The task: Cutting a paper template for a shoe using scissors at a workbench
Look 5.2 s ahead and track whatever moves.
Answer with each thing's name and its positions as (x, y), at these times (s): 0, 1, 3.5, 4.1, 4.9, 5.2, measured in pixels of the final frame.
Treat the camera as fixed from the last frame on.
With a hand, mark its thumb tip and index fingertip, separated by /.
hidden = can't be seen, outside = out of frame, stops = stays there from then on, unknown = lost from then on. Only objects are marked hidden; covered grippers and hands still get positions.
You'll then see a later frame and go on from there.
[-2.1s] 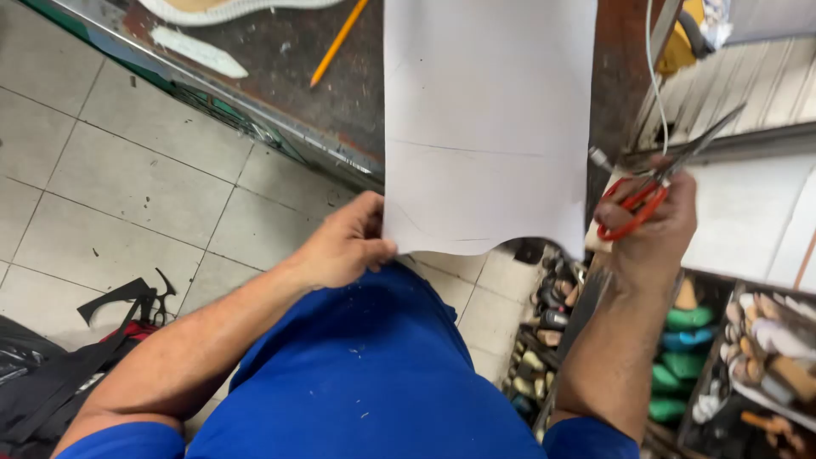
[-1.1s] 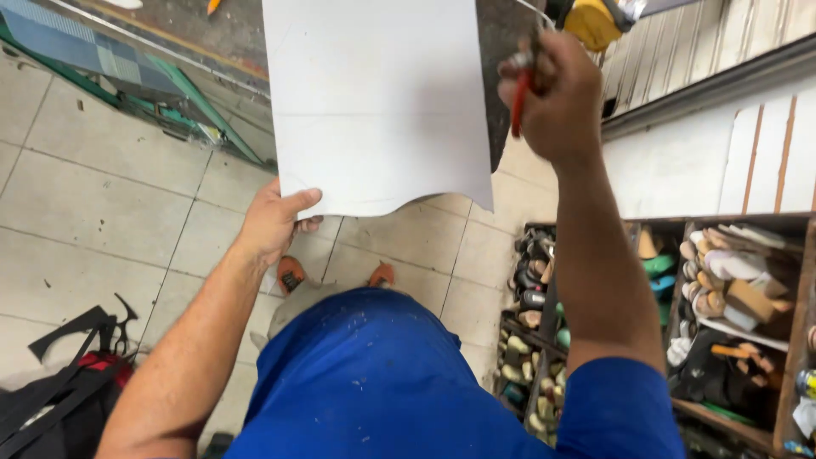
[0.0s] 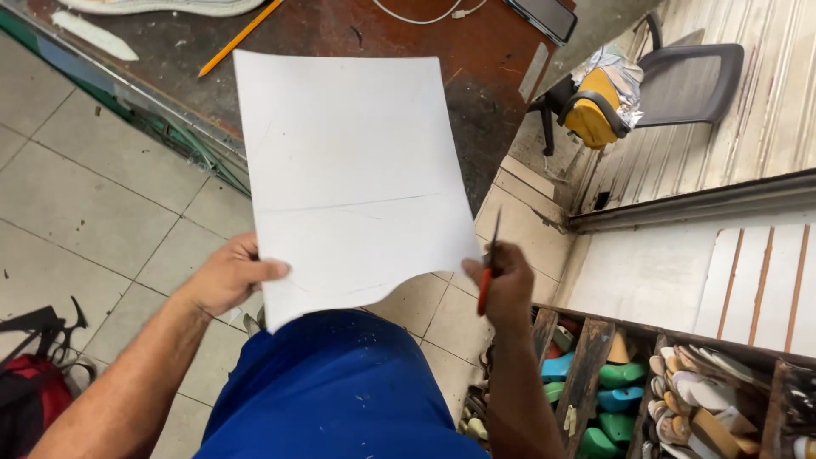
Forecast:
white paper sheet with drawn outline: (351, 179) (359, 207) hidden (339, 189) (337, 180) (340, 186)
orange-handled scissors: (488, 265) (462, 297) hidden (393, 356) (392, 339) (391, 339)
left hand: (305, 269)/(306, 254) (348, 249)/(362, 240) unknown
right hand: (457, 264)/(485, 249) (437, 293)/(464, 281) unknown

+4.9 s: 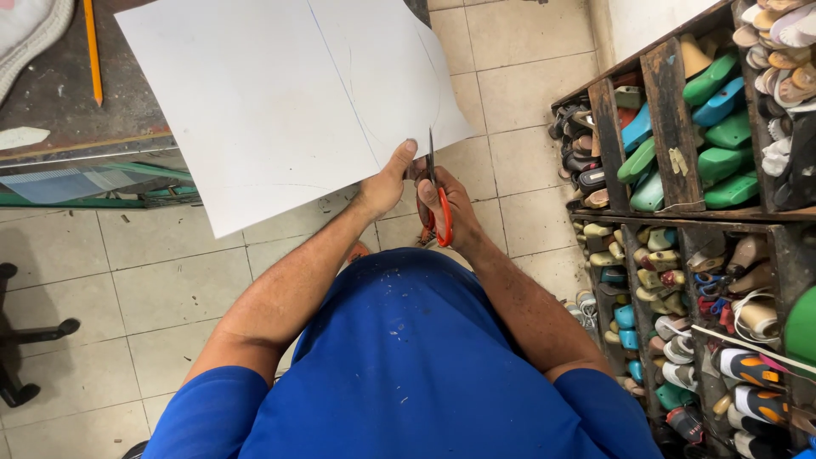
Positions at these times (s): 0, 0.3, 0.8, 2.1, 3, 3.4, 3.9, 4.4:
white paper sheet with drawn outline: (293, 96) (295, 96) (293, 95) (287, 88) (280, 67) (279, 62) stops
orange-handled scissors: (436, 191) (435, 191) (434, 193) (440, 196) (422, 179) (418, 185) (419, 174) (414, 177)
left hand: (424, 156)/(418, 142) (421, 153)/(425, 160) (421, 145)/(423, 171) (401, 181)/(410, 140) (407, 168)/(399, 161) (405, 161)/(400, 160) stops
right hand: (422, 178)/(413, 186) (421, 181)/(413, 192) (415, 189)/(419, 197) (411, 192)/(420, 196) (396, 175)/(399, 181) (393, 174)/(396, 182) (395, 161)/(397, 174) (394, 163)/(394, 173)

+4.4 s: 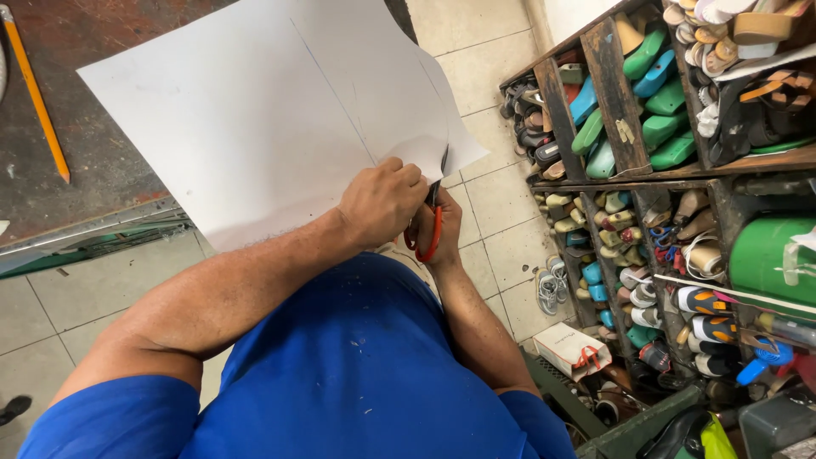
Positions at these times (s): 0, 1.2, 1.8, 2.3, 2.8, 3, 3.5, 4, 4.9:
orange-handled scissors: (432, 207) (440, 191) (444, 184) (448, 202) (456, 201) (453, 195) (455, 181) (460, 177) (463, 172)
left hand: (418, 191)/(411, 197) (411, 198)/(405, 205) (408, 197)/(397, 207) (426, 190)/(420, 185) (408, 200)/(423, 175) (405, 202)/(422, 177) (404, 204)/(417, 181) (407, 202)/(417, 183) (408, 206)/(415, 196)
right hand: (409, 196)/(412, 206) (421, 192)/(429, 185) (424, 190)/(435, 165) (421, 206)/(432, 197) (431, 212)/(433, 199) (428, 203)/(431, 197) (439, 181)/(435, 180) (438, 180)/(438, 179) (445, 172)/(445, 172)

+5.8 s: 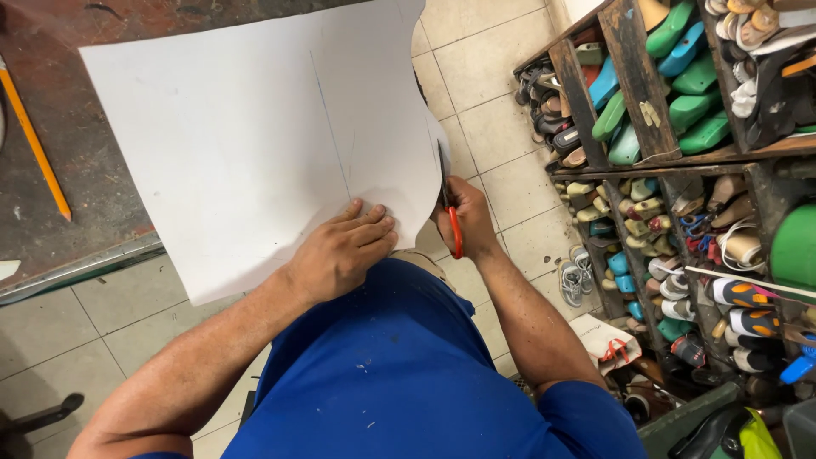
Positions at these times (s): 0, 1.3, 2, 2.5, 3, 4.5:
white paper sheet with drawn outline: (268, 140) (271, 151) (283, 154) (274, 153) (272, 155) (317, 173)
orange-handled scissors: (450, 204) (445, 221) (453, 219) (444, 223) (440, 217) (474, 164)
left hand: (387, 246)/(400, 237) (373, 262)/(387, 259) (374, 265)/(385, 265) (373, 264)/(383, 266) (371, 270)/(379, 272) (406, 70)/(367, 49)
right hand: (426, 199)/(430, 197) (415, 215)/(424, 218) (423, 220)/(421, 209) (414, 214)/(426, 221) (414, 209)/(424, 217) (444, 161)/(453, 152)

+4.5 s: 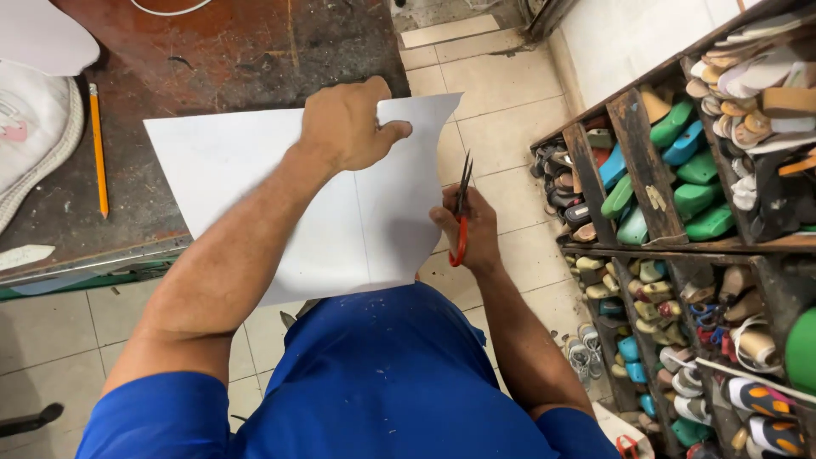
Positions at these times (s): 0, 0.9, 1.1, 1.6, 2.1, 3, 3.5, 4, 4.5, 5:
white paper sheet with drawn outline: (319, 204) (343, 225) (344, 222) (324, 216) (293, 227) (287, 135) (338, 188) (338, 202) (340, 197) (351, 197)
orange-handled scissors: (460, 214) (457, 202) (460, 192) (449, 187) (445, 205) (509, 162) (468, 237) (464, 264) (453, 252) (457, 243)
left hand: (407, 128)/(377, 109) (403, 135)/(373, 157) (407, 140)/(376, 163) (394, 143)/(360, 163) (382, 162)/(345, 177) (444, 182)/(438, 157) (441, 309)/(420, 315) (414, 275)/(402, 260) (415, 264)/(411, 264) (412, 255)/(411, 259)
right hand: (433, 208)/(443, 202) (426, 203)/(444, 211) (433, 191)/(446, 205) (419, 183)/(427, 191) (411, 211)/(426, 214) (460, 172)/(483, 157) (434, 250)/(448, 230) (446, 272)/(441, 261) (435, 262)/(431, 260) (437, 248)/(434, 255)

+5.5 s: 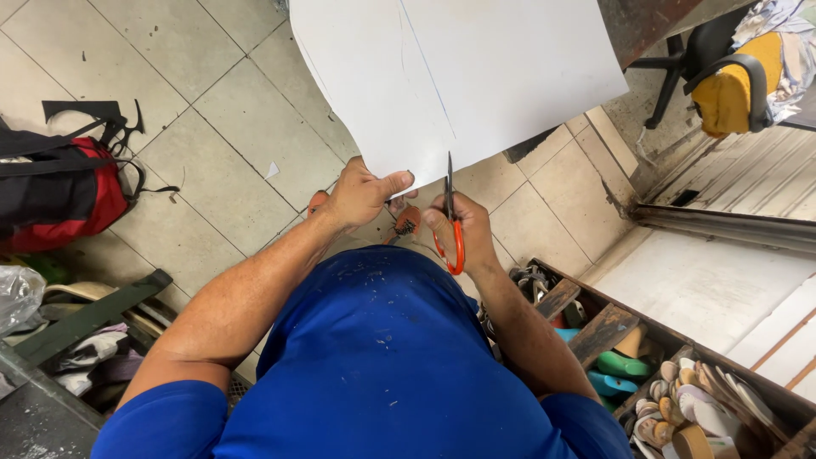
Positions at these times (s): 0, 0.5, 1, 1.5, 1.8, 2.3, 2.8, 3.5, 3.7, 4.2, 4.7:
white paper sheet with drawn outline: (449, 77) (451, 68) (441, 62) (456, 52) (448, 62) (446, 53) (453, 54) (451, 46) (450, 49) (449, 57) (452, 66)
orange-handled scissors: (451, 214) (454, 199) (452, 189) (469, 200) (469, 183) (461, 177) (459, 171) (459, 166) (450, 163) (446, 165) (440, 156)
left hand: (416, 179)/(411, 185) (409, 180)/(406, 184) (406, 184)/(405, 185) (406, 146)/(400, 132) (417, 152)/(414, 135) (409, 161)/(411, 147) (413, 167)/(416, 154) (405, 157)/(408, 140) (396, 132)/(394, 117) (398, 145)/(398, 131) (400, 151)/(402, 143)
right hand: (429, 204)/(431, 210) (425, 195)/(430, 204) (424, 187)/(437, 204) (446, 210)/(450, 205) (448, 201)/(449, 198) (438, 193)/(444, 196) (437, 187)/(445, 187) (449, 180)/(442, 178) (425, 179)/(428, 170) (424, 178)/(422, 175) (402, 172)/(410, 167)

